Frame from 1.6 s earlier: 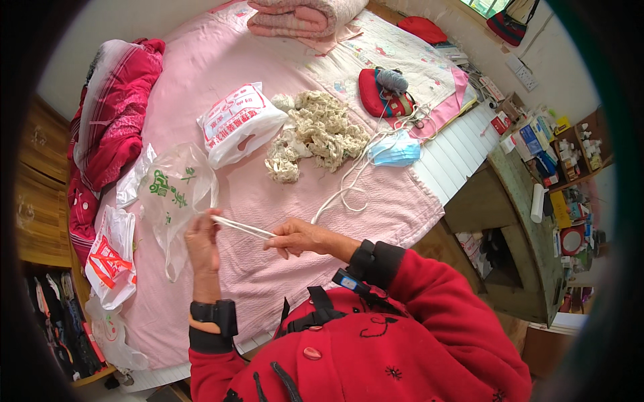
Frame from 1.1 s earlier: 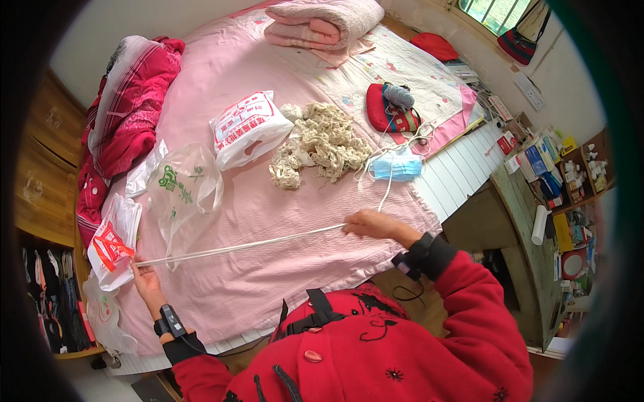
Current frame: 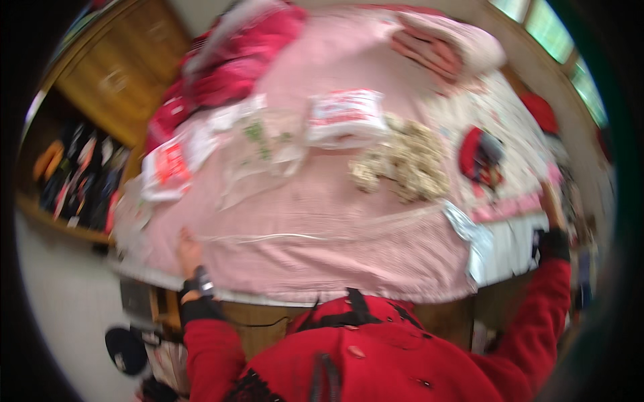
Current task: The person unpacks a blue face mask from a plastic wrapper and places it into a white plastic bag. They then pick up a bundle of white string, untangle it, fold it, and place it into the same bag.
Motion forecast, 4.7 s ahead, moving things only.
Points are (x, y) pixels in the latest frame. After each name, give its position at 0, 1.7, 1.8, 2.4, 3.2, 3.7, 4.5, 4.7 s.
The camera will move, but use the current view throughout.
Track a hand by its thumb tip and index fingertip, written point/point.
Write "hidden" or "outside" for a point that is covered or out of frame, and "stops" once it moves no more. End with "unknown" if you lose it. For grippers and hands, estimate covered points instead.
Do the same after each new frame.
long white string: (337, 235) (344, 190) (346, 189) (388, 185) (417, 176) (416, 193) (382, 233) (402, 223)
blue face mask: (460, 221) (484, 207) stops
blue face mask: (480, 253) hidden hidden (479, 237) stops
left hand: (192, 237)/(187, 228) (202, 179)/(204, 181) (204, 180)/(206, 183) (255, 148)/(260, 140) (401, 194)/(409, 196) (356, 202)/(362, 209) (307, 231)/(305, 238) (332, 222)/(330, 228)
right hand: (541, 192)/(539, 180) (448, 201)/(446, 204) (450, 200)/(449, 205) (463, 165)/(462, 174) (463, 151)/(449, 160) (504, 174)/(496, 178) (467, 226)/(476, 219) (490, 216)/(498, 211)

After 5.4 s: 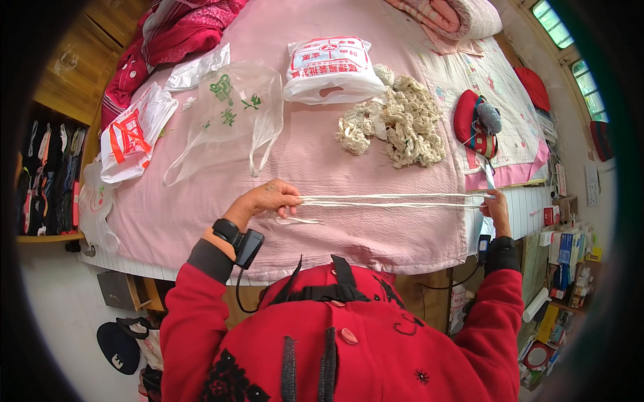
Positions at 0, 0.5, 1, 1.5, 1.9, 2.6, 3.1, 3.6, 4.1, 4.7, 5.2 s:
long white string: (384, 201) (342, 205) (328, 200) (323, 199) (340, 196) (362, 197) (361, 209) (346, 208) (349, 211) (362, 210) (363, 215)
left hand: (300, 201)/(302, 205) (239, 204)/(240, 207) (230, 198)/(231, 202) (225, 200)/(229, 206) (234, 203)/(239, 209) (253, 212)/(258, 220) (241, 208)/(247, 213) (226, 203)/(230, 209) (217, 203)/(217, 201) (347, 221)/(351, 200) (345, 221)/(346, 215)
right hand: (485, 200)/(487, 192) (460, 188)/(461, 191) (461, 184)/(460, 186) (463, 180)/(460, 178) (476, 174)/(475, 169) (486, 176)/(485, 169) (481, 176)/(480, 169) (468, 197)/(466, 191) (462, 205)/(461, 200) (468, 201)/(468, 197) (475, 189)/(475, 188)

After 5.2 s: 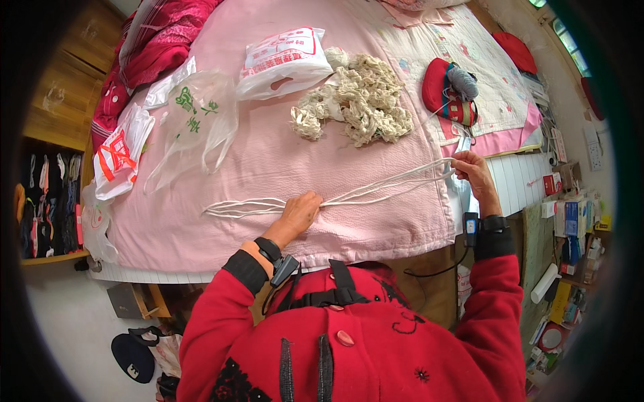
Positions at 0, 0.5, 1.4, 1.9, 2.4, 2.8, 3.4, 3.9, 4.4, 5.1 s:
long white string: (332, 201) (330, 206) (344, 144) (317, 159) (322, 170) (325, 182) (324, 180) (320, 184) (312, 184) (301, 184)
left hand: (318, 210)/(318, 204) (318, 212)/(317, 208) (341, 150)/(342, 127) (265, 145)/(266, 136) (273, 168)/(273, 160) (262, 183)/(261, 176) (262, 183)/(260, 178) (258, 184)/(257, 179) stops
right hand: (454, 161)/(454, 159) (455, 164)/(454, 163) (318, 189)/(309, 168) (351, 182)/(355, 189) (366, 191)/(368, 187) (401, 189)/(402, 185) (394, 182)/(396, 177) (390, 186)/(392, 188) (338, 194)/(340, 174) (349, 195)/(349, 177)

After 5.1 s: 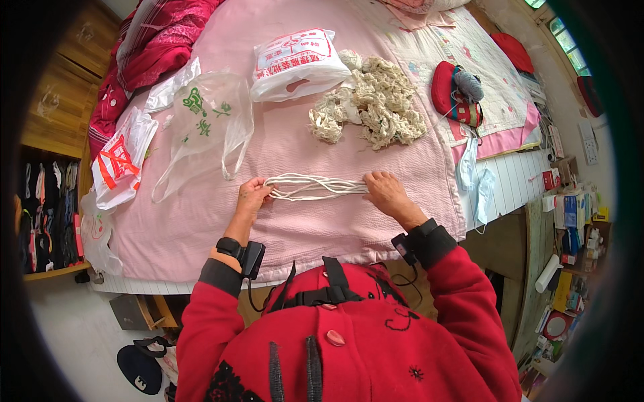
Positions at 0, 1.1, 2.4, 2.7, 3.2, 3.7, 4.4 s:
long white string: (317, 187) (322, 176) (353, 190) (360, 167) (372, 146) (357, 148) (349, 147)
left hand: (271, 186)/(272, 183) (285, 166)/(284, 163) (355, 201)/(362, 192) (348, 155)/(356, 151) (348, 150)/(354, 147) (347, 163)/(351, 154) (348, 152)/(348, 157)
right hand: (365, 197)/(365, 179) (343, 196)/(344, 205) (359, 202)/(361, 199) (358, 190)/(362, 202) (365, 158)/(358, 130) (358, 171)/(356, 135) (343, 178)/(343, 161)

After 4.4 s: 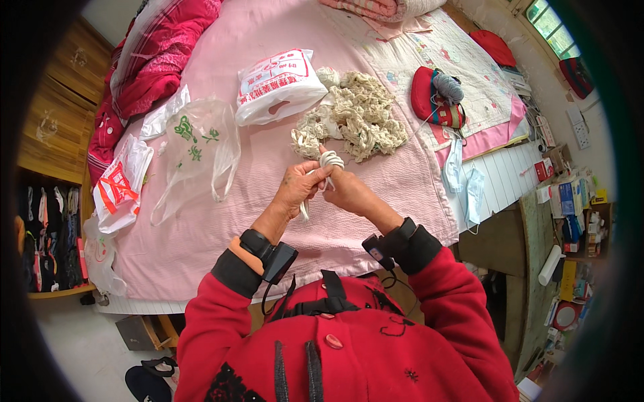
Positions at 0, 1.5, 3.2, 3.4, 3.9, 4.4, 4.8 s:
long white string: (330, 162) (327, 172) (310, 153) (312, 156) (306, 156) (308, 159) (318, 158)
left hand: (329, 167)/(329, 172) (324, 187)/(321, 185) (306, 154)/(311, 157) (309, 155)/(312, 160) (299, 149)/(305, 152) (304, 149)/(310, 149) (319, 153)/(321, 148)
right hand: (328, 192)/(326, 176) (347, 184)/(342, 163) (332, 171)/(327, 169) (336, 165)/(329, 166) (334, 175)/(328, 178) (329, 175)/(325, 178) (325, 159)/(319, 158)

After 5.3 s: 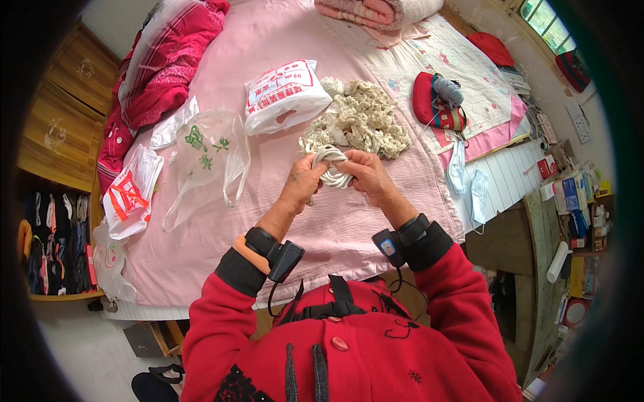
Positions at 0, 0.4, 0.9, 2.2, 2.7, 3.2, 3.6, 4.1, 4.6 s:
long white string: (331, 167) (315, 160) (314, 157) (319, 155) (323, 152) (312, 158) (322, 159) (337, 171) (336, 168)
left hand: (328, 161)/(331, 160) (310, 147)/(310, 153) (309, 143)/(311, 149) (307, 142)/(316, 148) (311, 145)/(321, 148) (303, 145)/(312, 148) (317, 150)/(321, 155) (341, 171)/(337, 163) (340, 177)/(340, 174)
right hand: (340, 162)/(334, 162) (338, 178)/(335, 182) (336, 190)/(337, 166) (366, 159)/(356, 150) (333, 179)/(335, 143) (339, 183)/(340, 162) (355, 168)/(348, 169) (346, 168)/(341, 166) (340, 173)/(338, 169)

